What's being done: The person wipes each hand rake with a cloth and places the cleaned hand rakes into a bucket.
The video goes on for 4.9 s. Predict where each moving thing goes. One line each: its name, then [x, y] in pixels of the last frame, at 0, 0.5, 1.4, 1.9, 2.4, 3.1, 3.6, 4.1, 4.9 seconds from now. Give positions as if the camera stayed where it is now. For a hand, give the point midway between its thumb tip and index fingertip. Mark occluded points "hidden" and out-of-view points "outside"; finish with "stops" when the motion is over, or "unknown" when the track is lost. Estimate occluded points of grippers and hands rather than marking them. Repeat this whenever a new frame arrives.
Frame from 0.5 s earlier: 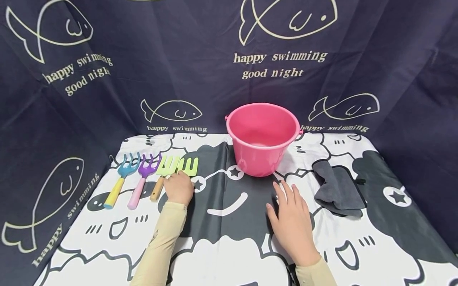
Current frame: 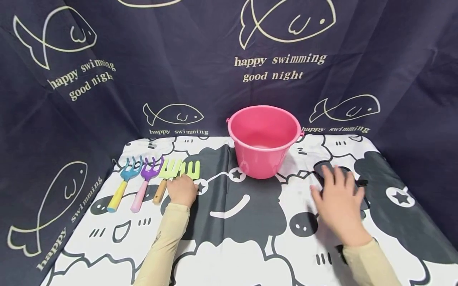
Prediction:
light green hand rake with wooden handle: [188, 177] [189, 177] [198, 155] [251, 148] [262, 153] [259, 152] [257, 151] [259, 151] [264, 152]
gray and blue cloth with black trim: [339, 186] [335, 185] [335, 184] [335, 184] [337, 183] [350, 137] [285, 141] [269, 148] [274, 150]
left hand: [193, 185] [194, 183] [201, 162] [249, 162] [261, 168] [258, 166] [257, 167] [260, 169] [262, 172]
right hand: [323, 176] [335, 176] [338, 174] [339, 176] [344, 172] [364, 131] [298, 150] [275, 157] [279, 154]

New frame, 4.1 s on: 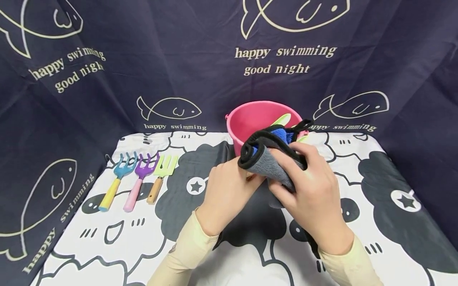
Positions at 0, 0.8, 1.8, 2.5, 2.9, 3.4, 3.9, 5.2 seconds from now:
light green hand rake with wooden handle: [260, 156] [266, 158] [268, 157] [274, 150] [273, 151] [271, 151] [271, 153] [268, 156]
gray and blue cloth with black trim: [273, 157] [278, 158] [279, 155] [286, 146] [285, 148] [286, 147] [287, 147] [306, 141]
left hand: [261, 174] [264, 179] [262, 178] [267, 171] [269, 170] [270, 170] [265, 167] [261, 166]
right hand: [278, 163] [282, 160] [282, 158] [290, 148] [290, 148] [290, 148] [293, 147] [316, 138]

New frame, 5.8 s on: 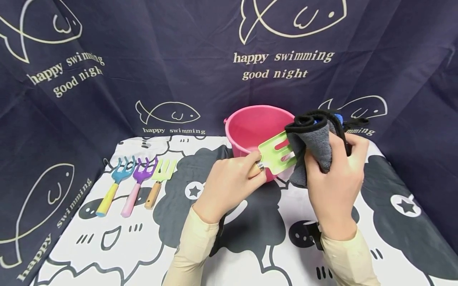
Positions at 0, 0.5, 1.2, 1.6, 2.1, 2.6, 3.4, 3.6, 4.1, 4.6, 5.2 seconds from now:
light green hand rake with wooden handle: [266, 161] [266, 161] [265, 160] [264, 158] [264, 159] [254, 162] [263, 159] stops
gray and blue cloth with black trim: [313, 143] [316, 142] [328, 143] [339, 145] [310, 155] [282, 158] [275, 158] [275, 158] [277, 157] [281, 154] [285, 153]
left hand: [258, 171] [261, 172] [260, 171] [266, 164] [259, 163] [254, 167] [252, 169] [252, 169] [255, 169] [258, 168] [261, 164]
right hand: [323, 140] [325, 139] [336, 138] [343, 142] [317, 152] [289, 161] [279, 160] [279, 161] [281, 159] [286, 156] [290, 155]

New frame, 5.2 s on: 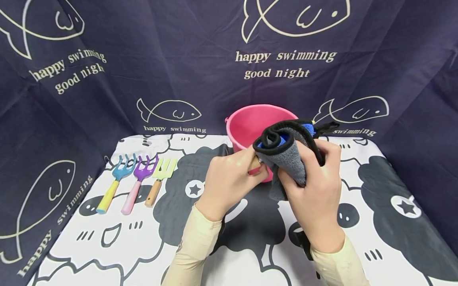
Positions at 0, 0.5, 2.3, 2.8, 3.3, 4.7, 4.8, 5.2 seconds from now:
gray and blue cloth with black trim: [286, 153] [288, 151] [297, 148] [303, 147] [312, 143] [332, 140] [333, 140] [339, 139]
right hand: [292, 154] [293, 151] [302, 147] [309, 145] [319, 142] [339, 136] [341, 135] [346, 134]

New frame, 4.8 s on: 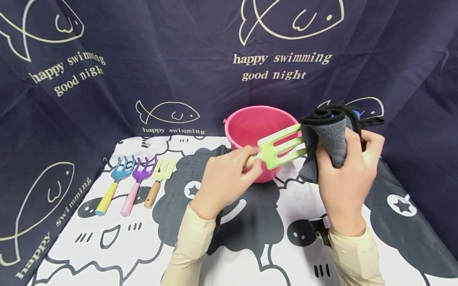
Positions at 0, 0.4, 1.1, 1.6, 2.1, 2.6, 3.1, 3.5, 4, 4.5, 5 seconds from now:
gray and blue cloth with black trim: [329, 140] [334, 138] [337, 141] [302, 149] [278, 153] [277, 153] [277, 154] stops
left hand: [261, 161] [261, 159] [261, 162] [262, 163] [260, 168] [264, 169] stops
right hand: [336, 135] [342, 134] [342, 138] [308, 147] [283, 154] [282, 154] [282, 154] [283, 153] stops

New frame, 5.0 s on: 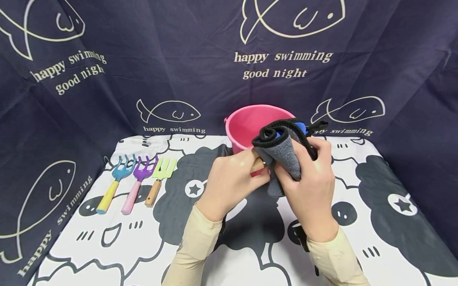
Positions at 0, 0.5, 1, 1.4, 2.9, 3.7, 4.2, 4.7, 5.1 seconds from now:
light green hand rake with wooden handle: [266, 160] [268, 157] [268, 159] [268, 160] [267, 158] [264, 150] [264, 132] [272, 132] [266, 149]
gray and blue cloth with black trim: [282, 150] [285, 148] [288, 149] [288, 150] [312, 142] [322, 139] [324, 139] [321, 141] [319, 141]
left hand: [268, 167] [269, 165] [269, 167] [270, 166] [264, 159] [260, 157] [259, 142] [269, 135] [269, 144]
right hand: [288, 149] [291, 146] [294, 147] [293, 147] [318, 138] [328, 136] [332, 134] [328, 136] [326, 136]

